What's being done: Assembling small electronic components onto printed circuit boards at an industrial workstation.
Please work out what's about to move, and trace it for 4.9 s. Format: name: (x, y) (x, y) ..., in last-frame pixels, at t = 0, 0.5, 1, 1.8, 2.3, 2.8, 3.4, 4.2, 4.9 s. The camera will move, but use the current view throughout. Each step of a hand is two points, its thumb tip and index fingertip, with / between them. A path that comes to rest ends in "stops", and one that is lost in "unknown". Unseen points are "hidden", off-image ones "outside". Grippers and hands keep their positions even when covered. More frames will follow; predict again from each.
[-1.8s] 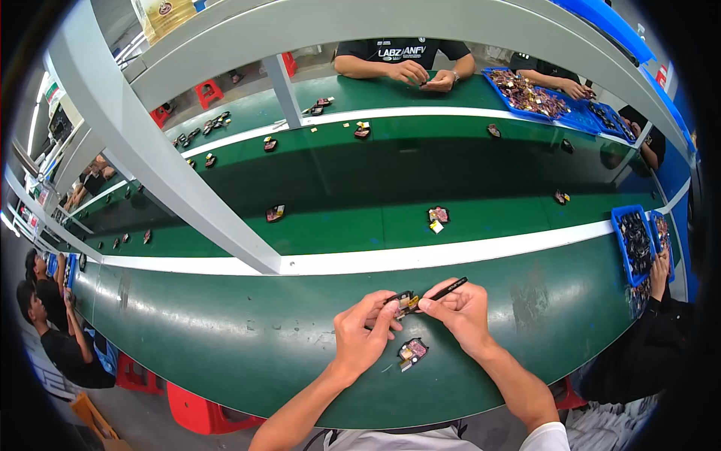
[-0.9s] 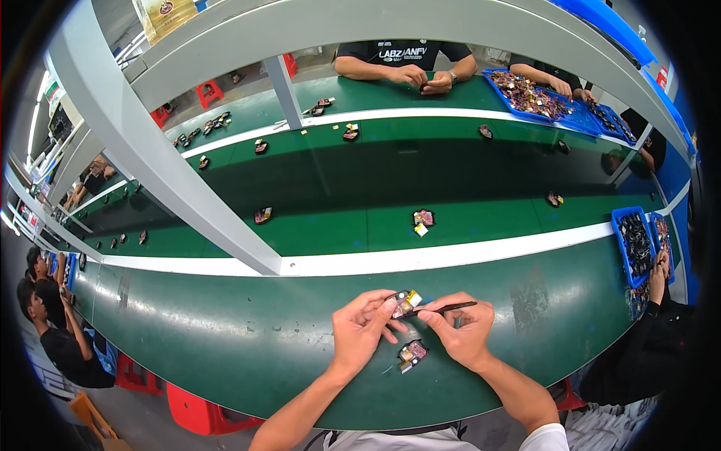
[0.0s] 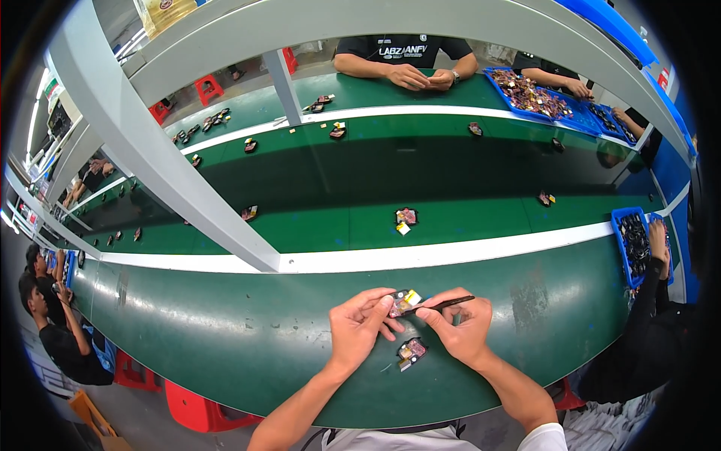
black tweezers: (442, 304) (447, 308) (456, 315) (471, 300) (477, 286) (472, 288) (480, 283) stops
small circuit board module in black housing: (403, 302) (422, 300) (442, 297) (452, 279) (408, 182) (358, 203) stops
small circuit board module in black housing: (406, 219) (406, 219) (406, 219) (406, 219) (406, 219) (387, 224) (447, 290) (463, 288) (470, 289)
left hand: (388, 300)/(394, 291) (399, 297)/(405, 290) (419, 303)/(421, 293) (410, 278)/(407, 272) (376, 201)/(382, 191) (368, 222)/(366, 214) (421, 285)/(420, 280) (438, 290)/(436, 283) (448, 293)/(447, 285)
right hand: (421, 309)/(427, 304) (428, 311)/(435, 307) (437, 314)/(441, 314) (454, 301)/(462, 297) (462, 287)/(468, 279) (460, 291)/(465, 284) (470, 288)/(473, 281) stops

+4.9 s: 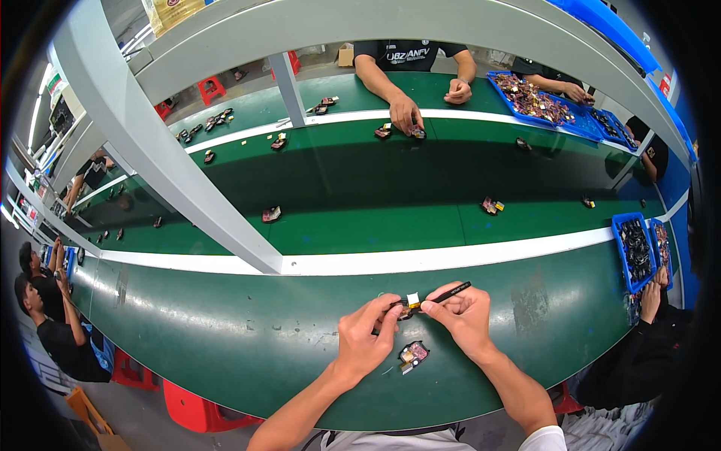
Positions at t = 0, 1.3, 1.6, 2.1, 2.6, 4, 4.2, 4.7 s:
black tweezers: (442, 297) (450, 297) (450, 308) (451, 309) (449, 319) (447, 327) (447, 326) (459, 285)
small circuit board module in black housing: (407, 307) (414, 304) (414, 301) (415, 301) (418, 303) (425, 303) (426, 301) (358, 216)
left hand: (398, 306)/(397, 298) (400, 302)/(404, 294) (398, 298)/(402, 292) (400, 300)/(403, 292) (403, 300)/(404, 292) (413, 304)/(410, 292) (413, 302)/(410, 293) (351, 213)/(344, 211)
right hand: (427, 305)/(430, 301) (433, 304)/(438, 298) (430, 311)/(436, 309) (432, 312)/(437, 311) (428, 315)/(432, 316) (432, 321)/(432, 323) (431, 320)/(430, 323) (453, 284)/(458, 282)

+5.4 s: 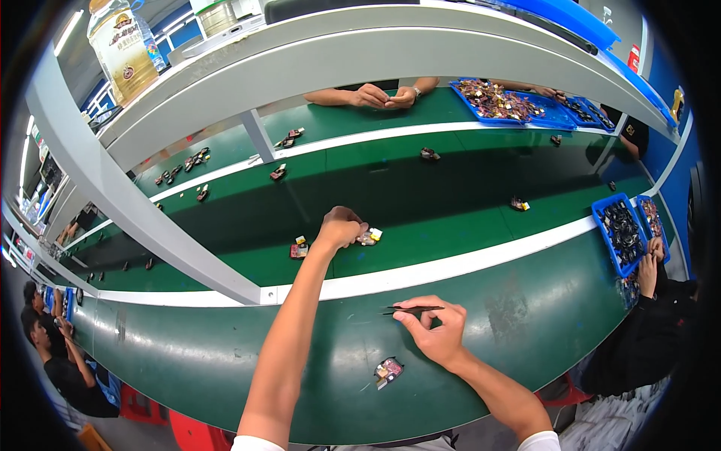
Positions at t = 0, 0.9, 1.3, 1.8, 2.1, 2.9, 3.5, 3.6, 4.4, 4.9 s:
black tweezers: (413, 310) (407, 314) (412, 310) (414, 310) (416, 311) (418, 314) (418, 316) (417, 318) (419, 326) (414, 332)
small circuit board module in black housing: (366, 236) (364, 320) (374, 318) (379, 318) (380, 319) (386, 323) stops
left hand: (363, 228)/(359, 230) (365, 310)/(366, 311) (373, 313)/(371, 310) (373, 316)/(372, 308) (372, 315)/(373, 309) (376, 317)/(381, 314) (373, 315)/(377, 312) (371, 315)/(376, 311) (382, 320)/(382, 310) (381, 320)/(380, 313)
right hand: (400, 312)/(405, 307) (395, 321)/(400, 312) (400, 315)/(403, 310) (402, 316)/(403, 312) (402, 316)/(406, 310) (401, 323)/(407, 318) (401, 324)/(407, 319) (401, 325)/(407, 320) (402, 328)/(404, 328) (397, 332)/(398, 332)

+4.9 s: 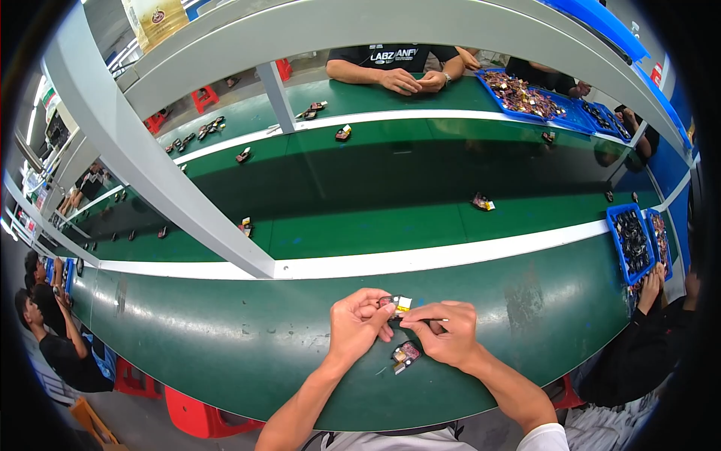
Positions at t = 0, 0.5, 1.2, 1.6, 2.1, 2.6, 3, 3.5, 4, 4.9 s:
black tweezers: (426, 320) (432, 298) (429, 299) (426, 300) (427, 300) stops
small circuit board module in black housing: (394, 307) (336, 225) (296, 238) stops
small circuit board module in black housing: (482, 203) (482, 203) (481, 199) (472, 202) (467, 200) (396, 273) (394, 285) (393, 282) (387, 282) (386, 281)
left hand: (391, 305)/(390, 297) (344, 220)/(336, 221) (457, 201)/(443, 206) (449, 202)/(439, 203) (431, 202)/(424, 203) (373, 276)/(374, 274) (384, 290)/(385, 283) stops
right hand: (408, 319)/(410, 319) (419, 297)/(425, 292) (412, 300)/(422, 295) (411, 301)/(420, 296) (412, 302)/(420, 295) stops

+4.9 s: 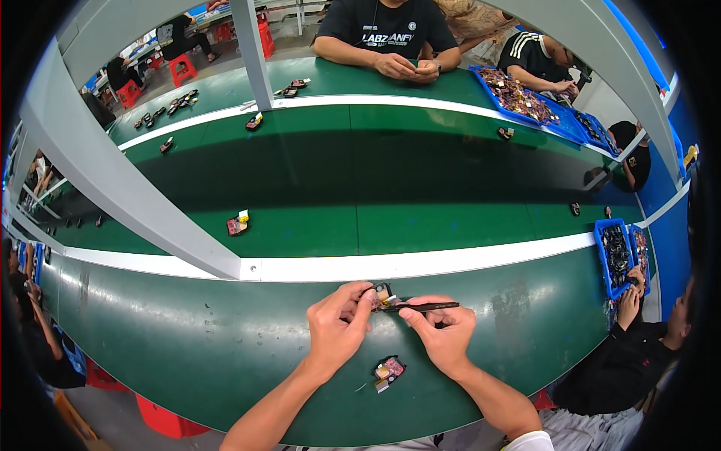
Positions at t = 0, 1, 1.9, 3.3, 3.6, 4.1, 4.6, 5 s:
black tweezers: (421, 307) (424, 302) (425, 305) (418, 317) (414, 323) (409, 335) stops
small circuit board module in black housing: (382, 297) (383, 302) (384, 308) (377, 312) stops
left hand: (369, 294)/(369, 286) (371, 297)/(373, 288) (372, 302)/(376, 295) (368, 300)/(375, 299) (366, 299)/(374, 298) (366, 300)/(372, 300) (373, 310)/(374, 300) (370, 310)/(372, 301)
right hand: (405, 309)/(411, 302) (408, 307)/(412, 300) (408, 310)/(412, 304) (397, 320)/(405, 317) (393, 322)/(402, 318) (390, 330)/(393, 330) (391, 328)/(390, 331) (388, 331)/(386, 333)

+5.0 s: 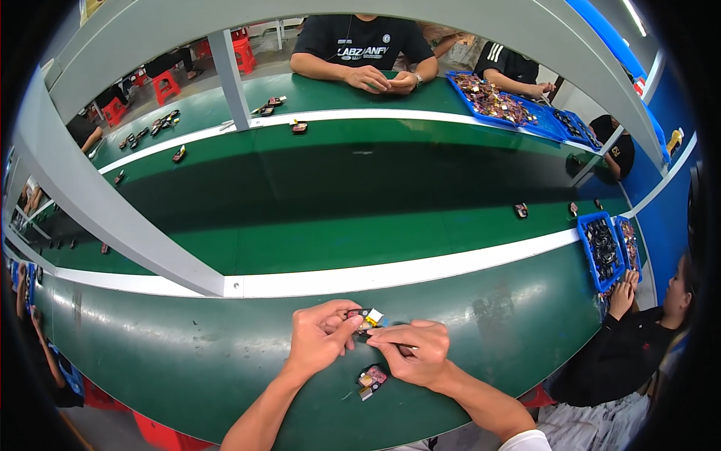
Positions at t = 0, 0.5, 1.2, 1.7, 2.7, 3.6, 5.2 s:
black tweezers: (394, 343) (419, 312) (426, 291) (424, 291) (419, 310) (396, 323) (397, 330)
small circuit board module in black housing: (364, 321) (320, 225) (273, 211) stops
small circuit board module in black housing: (372, 380) (372, 380) (382, 377) (370, 375) (361, 332) (354, 328) (352, 333)
left hand: (359, 319)/(361, 311) (310, 225)/(310, 223) (383, 374)/(391, 367) (368, 373)/(363, 363) (351, 324)/(353, 325) (346, 325)/(345, 318) (340, 324)/(349, 321)
right hand: (377, 339)/(376, 340) (398, 312)/(407, 306) (411, 292)/(416, 294) (409, 293)/(415, 293) (408, 314)/(413, 307) (378, 328)/(382, 321) (373, 337)/(381, 333)

